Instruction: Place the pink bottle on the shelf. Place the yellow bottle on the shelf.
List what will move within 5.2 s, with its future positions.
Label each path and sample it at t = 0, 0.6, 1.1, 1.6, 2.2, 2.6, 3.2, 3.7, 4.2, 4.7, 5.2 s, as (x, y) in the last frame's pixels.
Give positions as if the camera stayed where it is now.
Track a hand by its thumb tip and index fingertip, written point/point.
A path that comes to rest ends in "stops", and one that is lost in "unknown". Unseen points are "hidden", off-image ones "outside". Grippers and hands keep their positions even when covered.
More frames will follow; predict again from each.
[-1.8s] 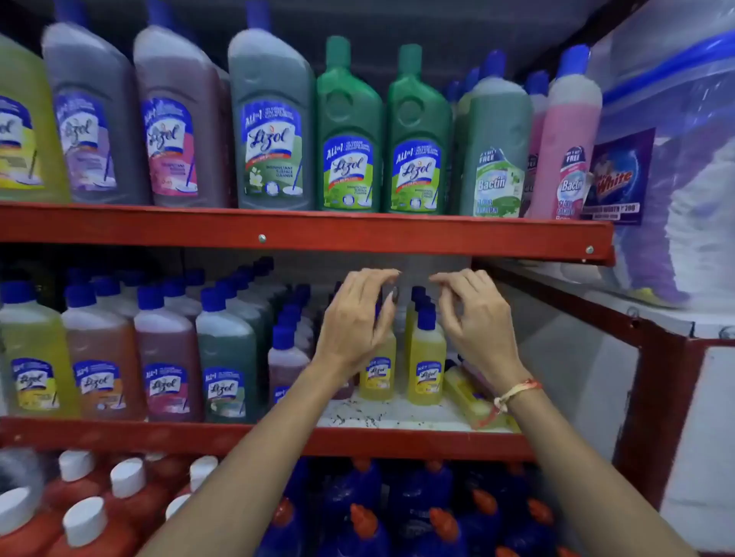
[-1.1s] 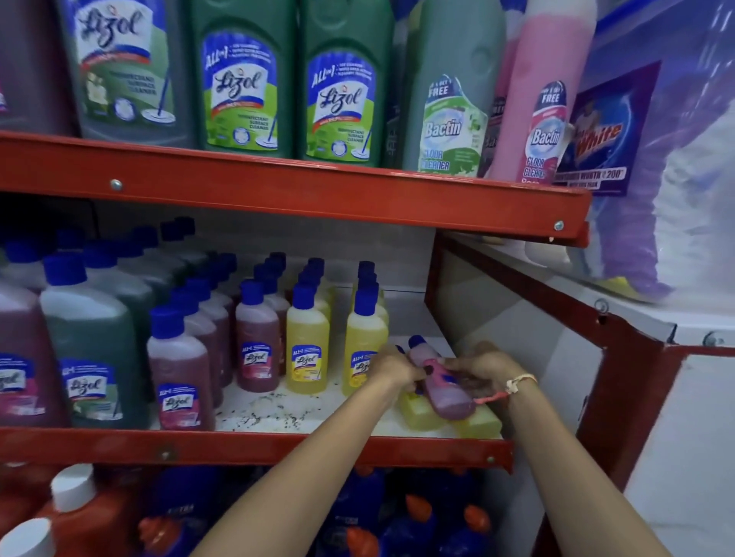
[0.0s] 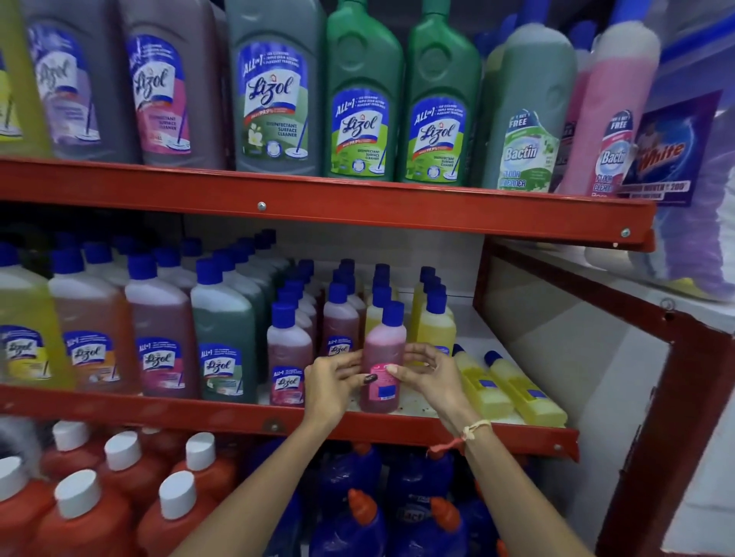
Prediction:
small pink Lizol bottle with blue cap: (384, 359) (378, 356) (361, 359) (351, 356) stops
small yellow Lizol bottle with blue cap: (480, 385) (480, 385) (480, 385) (480, 385) (480, 382) (489, 373) (432, 361) (426, 360) (409, 359) stops
left hand: (368, 379)/(360, 351) (341, 364)/(362, 380) (333, 373)/(348, 392) (350, 393)/(353, 373) (476, 389)/(468, 394) (479, 397)/(468, 382) (410, 390)/(409, 375) (390, 367)/(410, 379) (379, 368)/(399, 379) (380, 379)/(396, 391) (481, 390)/(493, 397)
right hand: (387, 370)/(401, 350) (351, 391)/(375, 372) (358, 390)/(368, 366) (365, 388)/(374, 362) (506, 375)/(509, 368) (485, 393)/(494, 392) (428, 392)/(446, 365) (408, 371)/(436, 363) (405, 380)/(408, 361) (415, 386)/(418, 360) (528, 373)/(538, 380)

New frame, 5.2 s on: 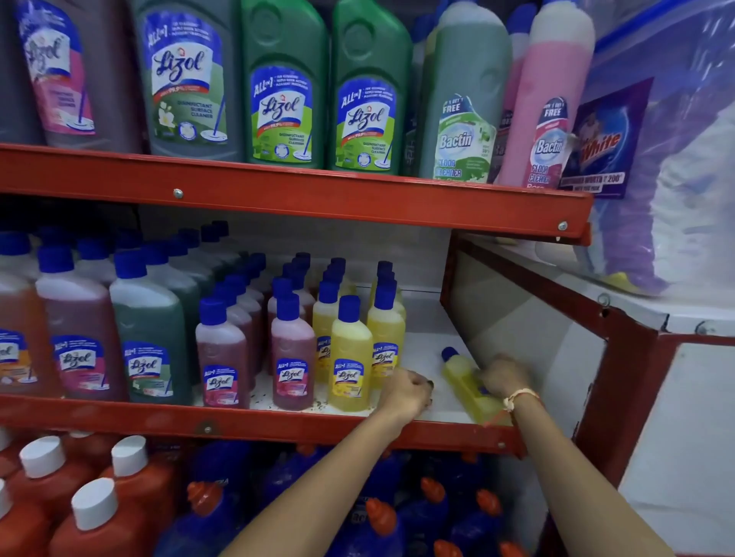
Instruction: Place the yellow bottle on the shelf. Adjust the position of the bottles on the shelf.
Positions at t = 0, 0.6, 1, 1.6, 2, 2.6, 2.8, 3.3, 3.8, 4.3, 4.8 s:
small pink Lizol bottle with blue cap: (293, 355) (293, 355) (293, 355) (293, 355) (293, 355) (293, 355) (293, 355) (286, 355) (273, 360) stops
small yellow Lizol bottle with blue cap: (473, 388) (447, 360) (415, 362) (407, 361) stops
left hand: (427, 388)/(437, 395) (443, 380)/(431, 362) (402, 383)/(402, 356) (384, 389)/(394, 365) (384, 391)/(385, 369) (312, 392)/(325, 370) (258, 389)/(255, 364) (257, 373)/(279, 373) (251, 383)/(263, 380) (253, 393)/(254, 374) (317, 371)/(324, 359)
right hand: (478, 369)/(490, 376) (444, 369)/(453, 353) (415, 379)/(428, 360) (395, 364)/(425, 345) (406, 375)/(404, 356) (408, 362)/(409, 341) (323, 372)/(316, 348) (306, 367)/(281, 397) (293, 372)/(269, 408) (290, 389)/(295, 369) (359, 395)/(371, 371)

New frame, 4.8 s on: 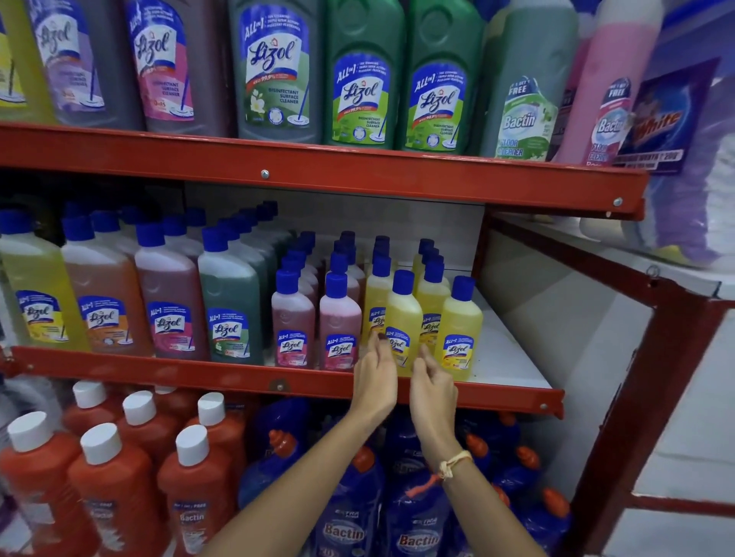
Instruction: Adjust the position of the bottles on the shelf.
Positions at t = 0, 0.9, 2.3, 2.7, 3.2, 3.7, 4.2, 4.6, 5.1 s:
small yellow Lizol bottle with blue cap: (402, 325) (396, 328) (385, 332) stops
small yellow Lizol bottle with blue cap: (458, 331) (458, 331) (460, 331) (450, 331) (439, 334) (440, 333) (436, 334) (429, 332) (429, 332)
left hand: (383, 335)/(383, 326) (374, 341)/(407, 348) (434, 339)/(450, 360) (434, 344)/(449, 369) (430, 348)/(443, 373) (434, 355)/(436, 351) (383, 375)/(381, 356) (318, 378)/(317, 348) (317, 369)/(314, 344)
right hand: (422, 356)/(428, 337) (421, 340)/(400, 366) (488, 351)/(468, 347) (475, 343)/(448, 363) (464, 343)/(440, 369) (461, 350)/(438, 363) (431, 370)/(436, 350) (347, 369)/(361, 342) (345, 363)/(357, 341)

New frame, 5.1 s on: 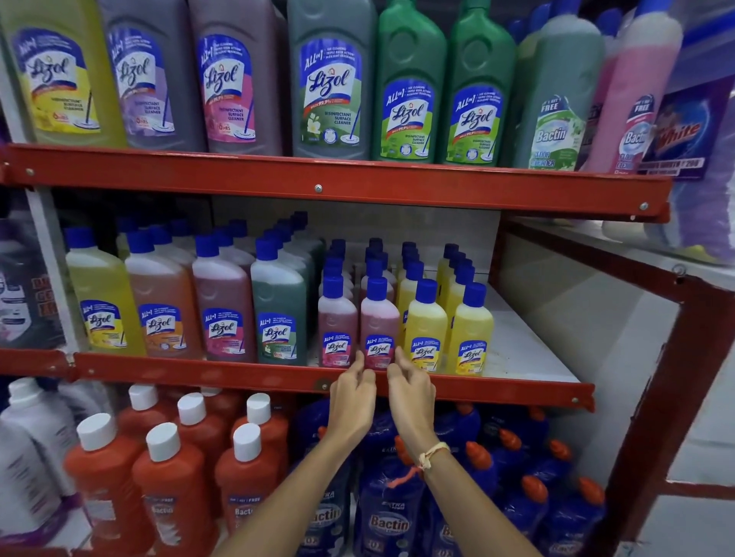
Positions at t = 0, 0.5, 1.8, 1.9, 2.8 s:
left hand: (366, 367)/(360, 344) (336, 368)/(343, 351) (336, 289)/(325, 273) (338, 289)/(324, 272) (390, 289)/(381, 274)
right hand: (392, 361)/(399, 341) (385, 362)/(384, 344) (364, 295)/(382, 276) (363, 296)/(382, 276) (411, 299)/(421, 278)

